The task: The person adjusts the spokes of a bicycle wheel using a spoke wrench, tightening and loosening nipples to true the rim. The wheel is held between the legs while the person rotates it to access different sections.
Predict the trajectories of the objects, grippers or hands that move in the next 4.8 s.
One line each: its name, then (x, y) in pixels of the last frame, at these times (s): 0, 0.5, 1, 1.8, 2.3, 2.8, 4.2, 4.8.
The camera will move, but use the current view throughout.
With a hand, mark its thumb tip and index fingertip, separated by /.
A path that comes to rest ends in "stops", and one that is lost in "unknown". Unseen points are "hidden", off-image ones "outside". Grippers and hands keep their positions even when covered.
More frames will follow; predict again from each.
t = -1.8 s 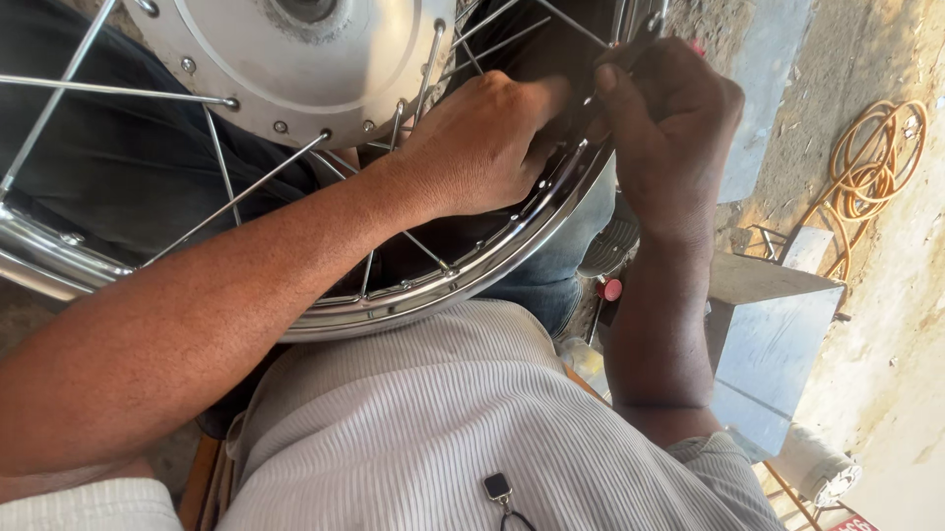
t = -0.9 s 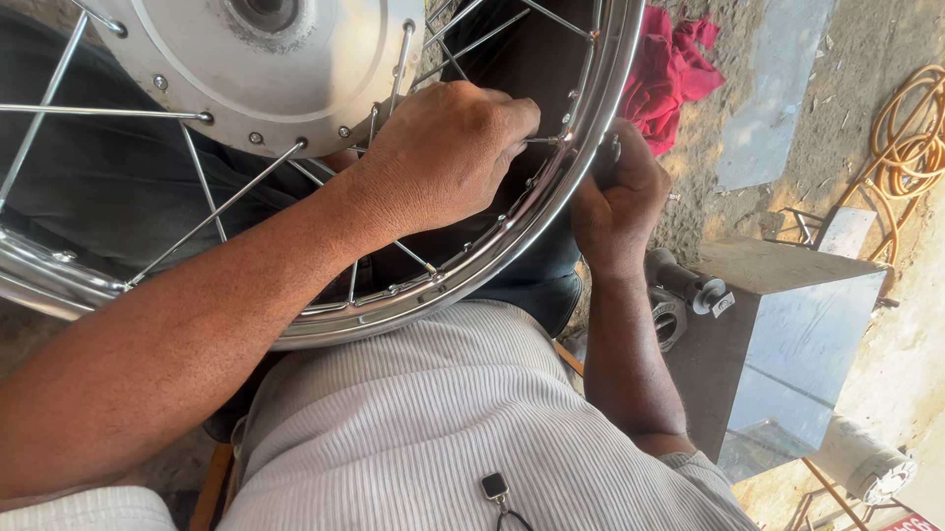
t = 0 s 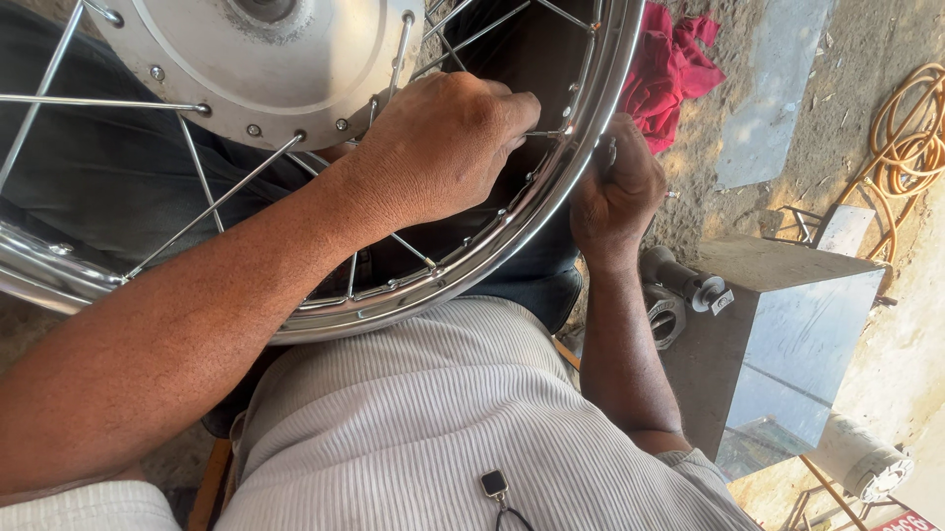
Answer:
dark metal spoke wrench: (610, 152) (611, 151) (610, 153) (615, 181) (600, 182) (606, 47) (540, 210) (626, 153)
left hand: (520, 135)/(505, 133) (517, 132)/(508, 131) (516, 137)/(498, 138) (530, 136)/(519, 142) (541, 138)/(539, 143) (540, 140)/(547, 140) (527, 133)/(530, 135) (538, 142)/(534, 134)
right hand: (588, 138)/(579, 130) (583, 139)/(581, 131) (581, 141)/(579, 131) (653, 134)/(614, 148) (597, 165)/(605, 182) (586, 60)/(588, 50) (517, 201)/(526, 196) (578, 141)/(590, 133)

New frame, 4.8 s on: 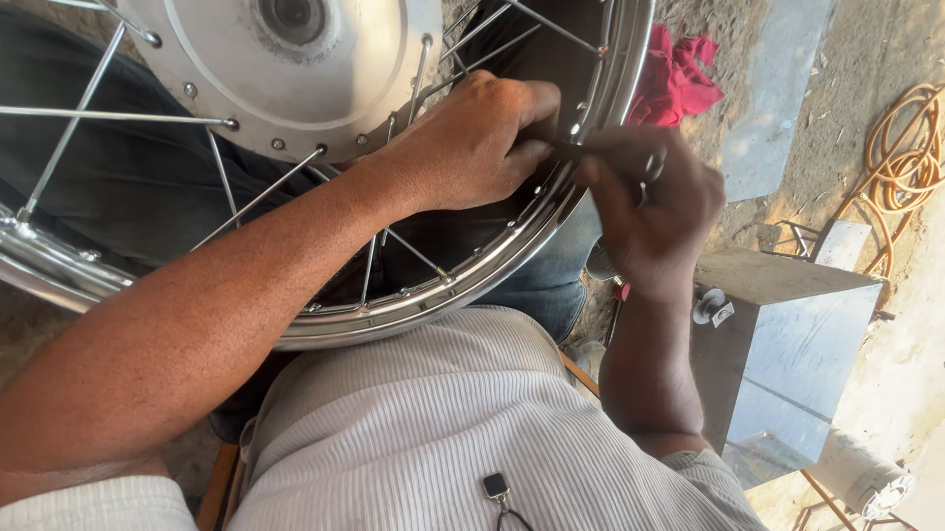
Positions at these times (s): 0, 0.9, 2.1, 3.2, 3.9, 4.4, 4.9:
dark metal spoke wrench: (628, 162) (622, 144) (614, 155) (615, 155) (613, 175) (618, 184) (629, 94)
left hand: (543, 154)/(539, 146) (531, 146)/(533, 145) (532, 154)/(510, 150) (552, 147)/(543, 144) (544, 152)/(546, 151) (552, 152)/(540, 149) (529, 143)/(545, 122)
right hand: (582, 151)/(593, 144) (639, 137)/(636, 132) (585, 157)/(585, 146) (598, 156)/(586, 150) (612, 157)/(626, 163) (582, 140)/(602, 142) (589, 90)/(590, 99)

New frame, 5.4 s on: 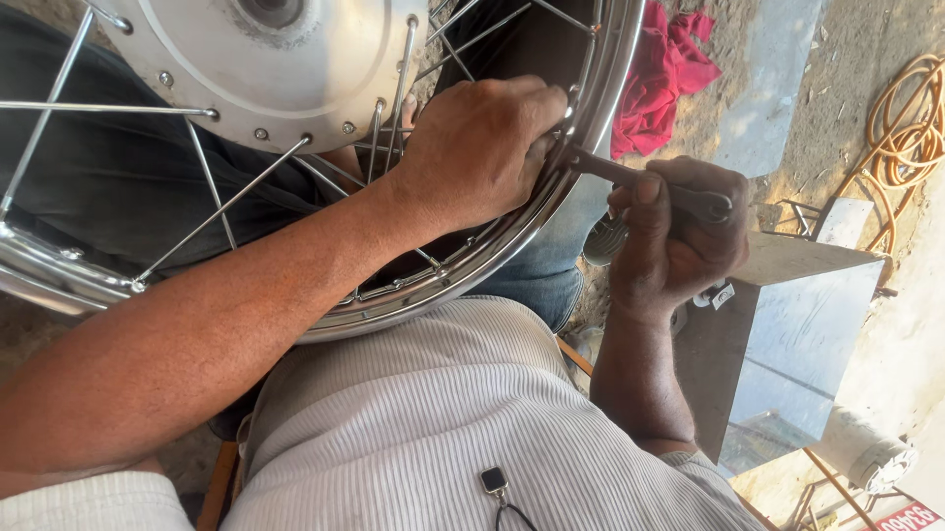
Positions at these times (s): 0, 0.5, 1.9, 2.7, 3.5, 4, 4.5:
dark metal spoke wrench: (647, 183) (656, 168) (643, 172) (643, 172) (645, 173) (619, 213) (631, 152)
left hand: (544, 141)/(540, 136) (540, 143)/(542, 125) (542, 143)/(535, 138) (541, 143)/(533, 137) (547, 133)/(542, 135) (528, 135)/(507, 145) (519, 133)/(509, 136)
right hand: (654, 177)/(668, 172) (668, 156)/(673, 162) (655, 166)/(663, 161) (653, 167)/(664, 161) (658, 169)/(665, 166) (656, 141)/(633, 153) (595, 140)/(596, 122)

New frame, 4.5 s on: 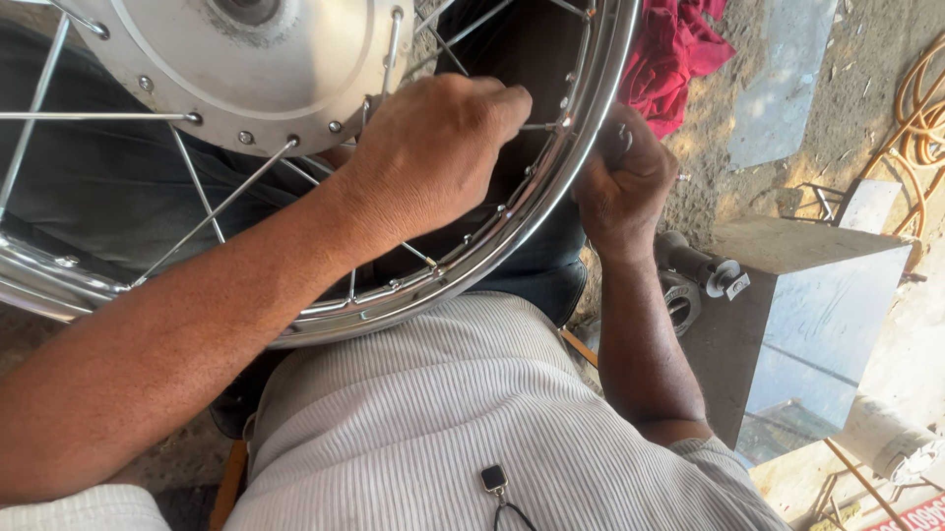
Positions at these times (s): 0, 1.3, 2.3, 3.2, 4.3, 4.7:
dark metal spoke wrench: (622, 142) (621, 139) (653, 154) (621, 129) (622, 113) (601, 144)
left hand: (505, 126)/(495, 130) (500, 124)/(495, 128) (526, 127)/(526, 122) (543, 130)/(529, 124) (529, 131)/(522, 127) (520, 125)/(520, 115)
right hand: (584, 131)/(584, 112) (576, 131)/(583, 115) (677, 123)/(631, 126) (591, 93)/(603, 79) (583, 92)/(594, 85) (564, 139)/(576, 132)

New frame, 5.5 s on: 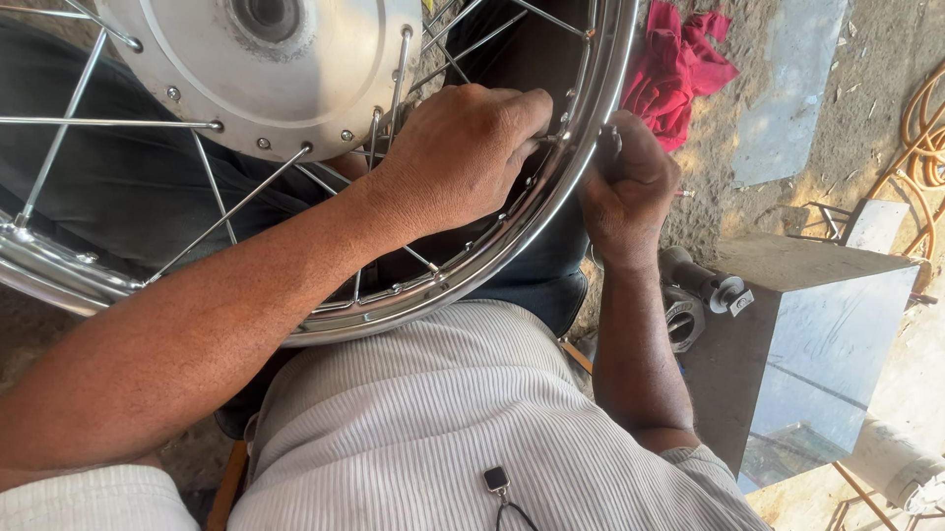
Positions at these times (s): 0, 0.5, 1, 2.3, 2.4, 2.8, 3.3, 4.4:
chrome spoked wheel: (269, 56) (267, 52) (261, 51) (317, 21) (321, 24) (319, 21) (330, 30) (283, 49)
left hand: (531, 139)/(520, 143) (535, 141)/(523, 139) (533, 138)/(515, 146) (560, 123)/(565, 103) (569, 130)/(560, 119) (570, 127)/(575, 97) (552, 120)/(532, 122) (535, 134)/(511, 134)
right hand: (581, 148)/(586, 123) (579, 146)/(577, 128) (588, 141)/(573, 134) (606, 128)/(600, 107) (603, 118)/(598, 116) (600, 125)/(596, 115) (608, 129)/(604, 128) (598, 136)/(587, 132)

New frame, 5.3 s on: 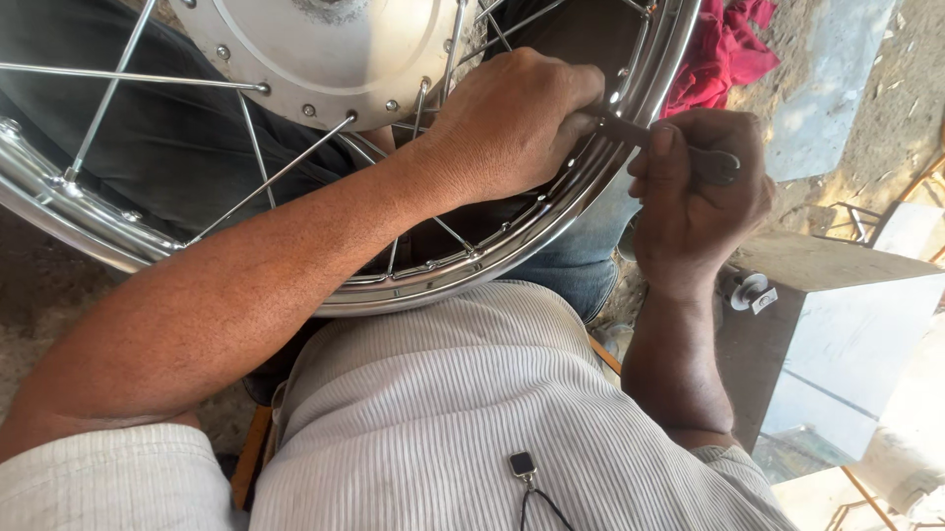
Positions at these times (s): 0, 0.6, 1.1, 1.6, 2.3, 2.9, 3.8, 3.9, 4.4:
chrome spoked wheel: (334, 24) (346, 34) (335, 20) (323, 4) (326, 10) outside outside (340, 1) outside
dark metal spoke wrench: (664, 148) (681, 50) (622, 176) (619, 181) (665, 20) (624, 179) (670, 102) (628, 171) (623, 175)
left hand: (598, 126)/(573, 123) (591, 125)/(570, 120) (588, 123)/(583, 116) (582, 119)/(567, 123) (588, 124)/(584, 118) (571, 120)/(590, 118) (585, 131)/(581, 125) (572, 128)/(565, 129) (580, 129)/(573, 127)
right hand: (665, 124)/(667, 144) (653, 54)/(661, 54) (613, 167)/(629, 177) (576, 176)/(599, 161) (646, 25)/(661, 17) (580, 150)/(595, 135) (647, 93)/(668, 86) (605, 144)/(626, 125) (576, 145)/(596, 114)

